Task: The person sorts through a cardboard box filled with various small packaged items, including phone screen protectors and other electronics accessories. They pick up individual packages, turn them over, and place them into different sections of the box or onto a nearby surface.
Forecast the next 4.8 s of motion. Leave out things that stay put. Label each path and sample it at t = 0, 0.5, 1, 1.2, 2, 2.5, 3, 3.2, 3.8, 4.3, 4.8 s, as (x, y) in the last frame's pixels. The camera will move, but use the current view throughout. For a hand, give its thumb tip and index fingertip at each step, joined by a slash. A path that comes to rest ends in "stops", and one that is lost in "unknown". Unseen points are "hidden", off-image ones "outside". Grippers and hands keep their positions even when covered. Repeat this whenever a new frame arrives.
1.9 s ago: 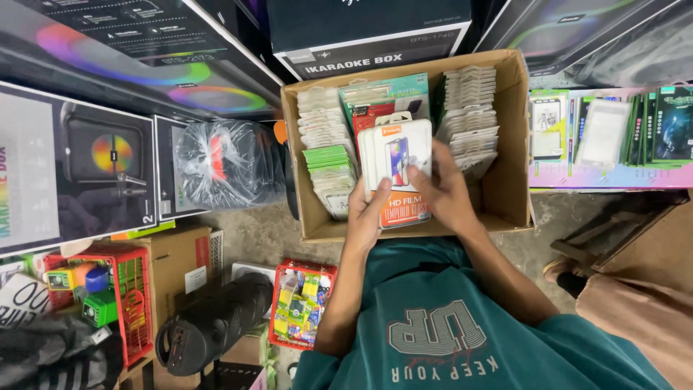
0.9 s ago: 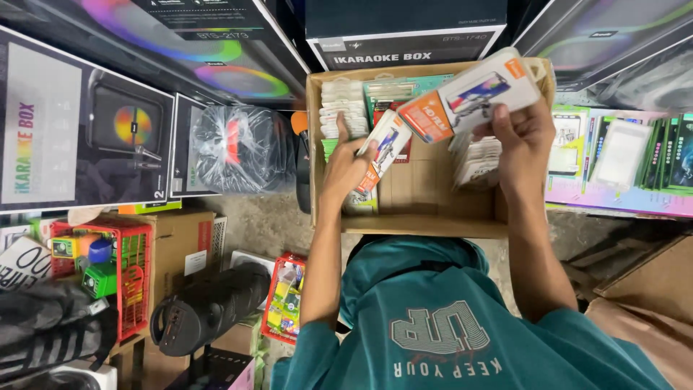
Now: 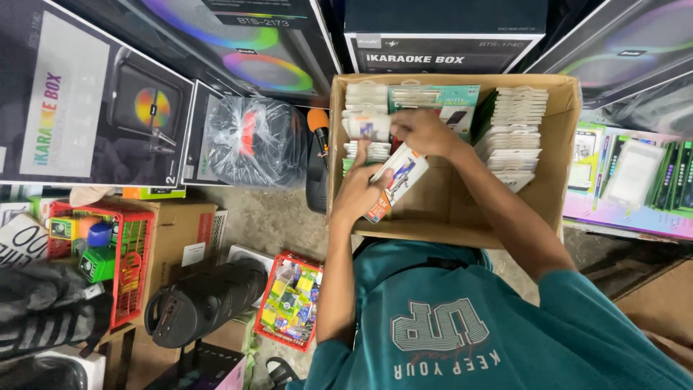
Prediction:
bunch of white and orange HD film packs: (396, 180) (382, 147) (403, 149) (409, 148) (410, 145) (413, 146) (417, 153) (418, 153) (418, 153) stops
left hand: (391, 172)/(393, 165) (363, 153)/(375, 153) (376, 159)/(391, 150) (380, 158)/(395, 148) (378, 155)/(392, 142) (391, 157)/(399, 149) (399, 161)/(396, 152) (401, 161)/(399, 149) (404, 163)/(400, 149) (404, 163)/(401, 148) (404, 163)/(411, 150)
right hand: (393, 124)/(394, 123) (418, 141)/(421, 119) (423, 165)/(427, 151) (430, 164)/(434, 150) (435, 163)/(437, 147) (435, 163)/(449, 134) (435, 158)/(441, 136) (438, 156)/(441, 134) (437, 157)/(441, 134) (429, 161)/(434, 138) (425, 166)/(431, 129)

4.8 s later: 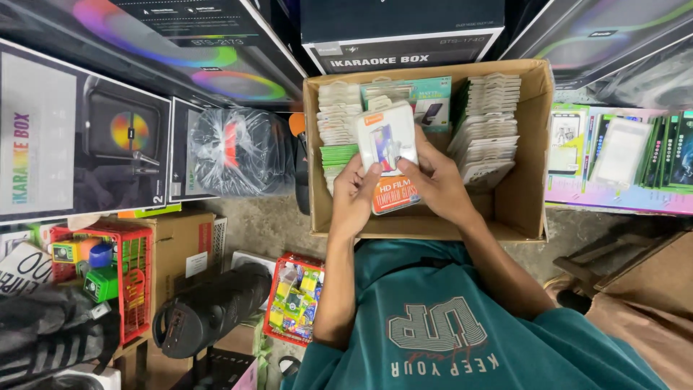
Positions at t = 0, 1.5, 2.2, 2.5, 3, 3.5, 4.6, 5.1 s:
bunch of white and orange HD film packs: (389, 156) (425, 132) (407, 104) (341, 131) (330, 137) hidden hidden hidden
left hand: (380, 164)/(385, 150) (352, 150)/(337, 124) (354, 174)/(337, 147) (352, 177)/(335, 151) (355, 177)/(338, 146) (357, 176)/(342, 140) (500, 193)/(482, 207) (502, 187)/(498, 180)
right hand: (401, 165)/(404, 126) (452, 132)/(460, 122) (436, 111)/(463, 108) (364, 123)/(366, 107) (360, 152)/(337, 136) (383, 166)/(379, 138) (628, 179)/(638, 169) (661, 166)/outside

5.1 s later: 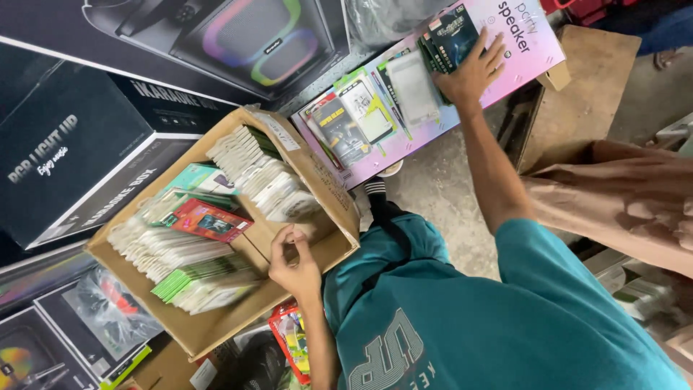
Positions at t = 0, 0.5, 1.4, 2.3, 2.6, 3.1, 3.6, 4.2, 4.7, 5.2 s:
bunch of dark blue-green screen protector packs: (453, 41) (455, 46) (416, 102) (277, 268) (288, 258) (289, 256) (292, 255) (294, 256) (293, 251) (295, 239)
white and green 9H tempered glass pack: hidden hidden hidden hidden hidden hidden (399, 79) (399, 79) (390, 81) (378, 97)
plain white translucent pack: (413, 87) (413, 87) (413, 87) (413, 87) (413, 87) (404, 77) (385, 93) (368, 103) stops
left hand: (296, 231)/(290, 226) (298, 231)/(292, 225) (309, 221)/(304, 204) (258, 290)/(267, 230) (268, 271)/(280, 220) (269, 268)/(281, 217) (270, 268)/(282, 217) (272, 270)/(283, 217) (267, 267)/(283, 219) (273, 255)/(285, 221)
right hand: (437, 70)/(489, 25) (440, 82)/(489, 33) (403, 155)/(414, 111) (418, 95)/(453, 59) (441, 95)/(458, 68) (392, 112)/(413, 84) (374, 127)/(399, 88) (373, 124)/(383, 95) (402, 108)/(422, 76) (410, 108)/(425, 85)

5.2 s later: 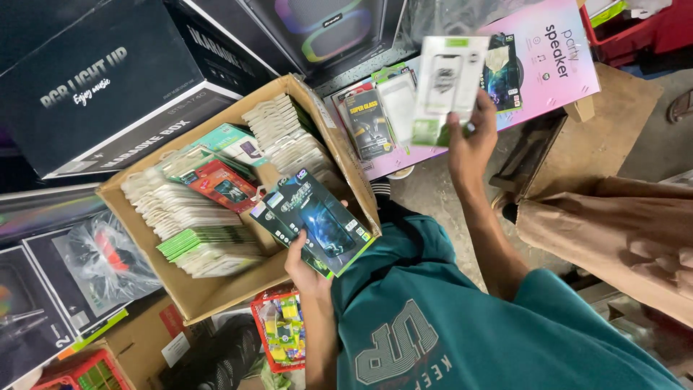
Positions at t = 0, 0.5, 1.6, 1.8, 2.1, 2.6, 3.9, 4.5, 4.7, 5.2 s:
bunch of dark blue-green screen protector packs: (314, 223) (274, 221) (156, 311) (160, 315) (172, 316) (173, 316) (204, 299) (201, 305) (203, 307) (172, 377)
white and green 9H tempered glass pack: (448, 90) (293, 219) (117, 358) (125, 361) (146, 362) (151, 368) (171, 359) (181, 345) (196, 333) (146, 309)
left hand: (302, 231)/(315, 201) (299, 232)/(303, 212) (182, 307)/(158, 294) (185, 313)/(161, 300) (197, 317)/(166, 304) (192, 320)/(155, 309) (219, 306)/(193, 289) (198, 312)/(171, 296) (200, 315)/(174, 299) outside/(149, 388)
right hand: (461, 111)/(481, 91) (328, 220)/(331, 184) (221, 291)/(209, 256) (228, 293)/(215, 261) (242, 296)/(234, 267) (251, 297)/(247, 265) (242, 298)/(239, 245) (248, 284)/(247, 244) (257, 264)/(254, 244) (228, 239)/(230, 218)

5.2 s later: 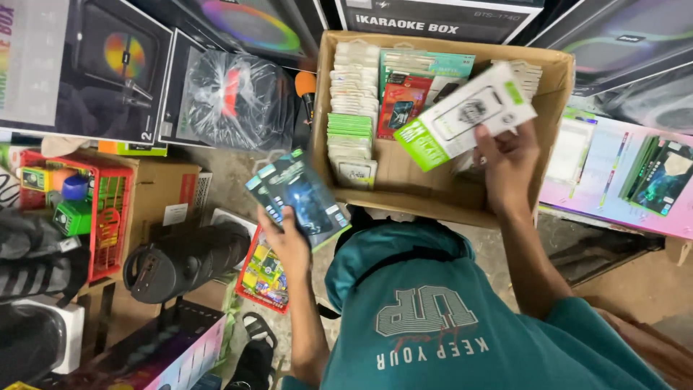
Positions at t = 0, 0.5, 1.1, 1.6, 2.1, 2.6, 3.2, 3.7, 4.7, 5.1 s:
bunch of dark blue-green screen protector packs: (298, 200) (287, 198) (303, 188) (325, 182) (355, 177) (451, 126) (460, 108) (454, 126) (406, 93) (402, 97)
white and green 9H tempered glass pack: (466, 116) (392, 143) (396, 166) (412, 180) (473, 128) (636, 54) (593, 69) (521, 43) (573, 75) (582, 57)
left hand: (287, 206)/(271, 193) (273, 205)/(254, 193) (291, 193)/(273, 179) (314, 185)/(298, 170) (341, 180)/(331, 154) (445, 135)/(438, 113) (447, 117)/(439, 103) (442, 134)/(439, 121) (409, 91)/(381, 70) (401, 117)/(386, 99)
right hand: (486, 126)/(502, 111) (411, 140)/(444, 99) (411, 151)/(420, 115) (432, 158)/(433, 133) (511, 118)/(521, 108) outside (642, 90)/(658, 90) (561, 51)/(574, 46) (623, 101)/(641, 97) (618, 93)/(637, 86)

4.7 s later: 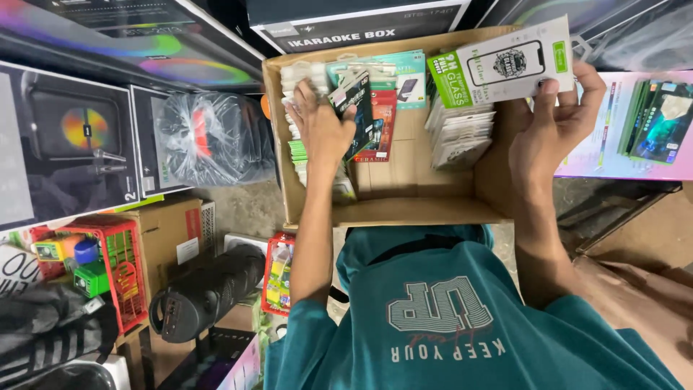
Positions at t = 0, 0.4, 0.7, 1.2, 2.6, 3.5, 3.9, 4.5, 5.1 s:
bunch of dark blue-green screen protector packs: (353, 112) (349, 116) (347, 120) (349, 121) (342, 119) (377, 180) (389, 170) (451, 162) (628, 103)
white and green 9H tempered glass pack: (501, 64) (500, 49) (492, 46) (447, 69) hidden hidden hidden hidden hidden
left hand: (354, 109)/(323, 94) (352, 136)/(335, 122) (349, 140)/(333, 128) (352, 143)/(337, 125) (332, 119)/(317, 102) (368, 178)/(349, 150) (390, 158)/(373, 132) (420, 141)/(424, 129) (488, 78)/(468, 42)
right hand: (554, 81)/(571, 73) (543, 77)/(560, 66) (551, 62)/(570, 49) (495, 45)/(504, 20) (401, 135)/(403, 130) (409, 133)/(396, 123) (483, 121)/(500, 94) (463, 149)/(484, 117) (644, 120)/(685, 113)

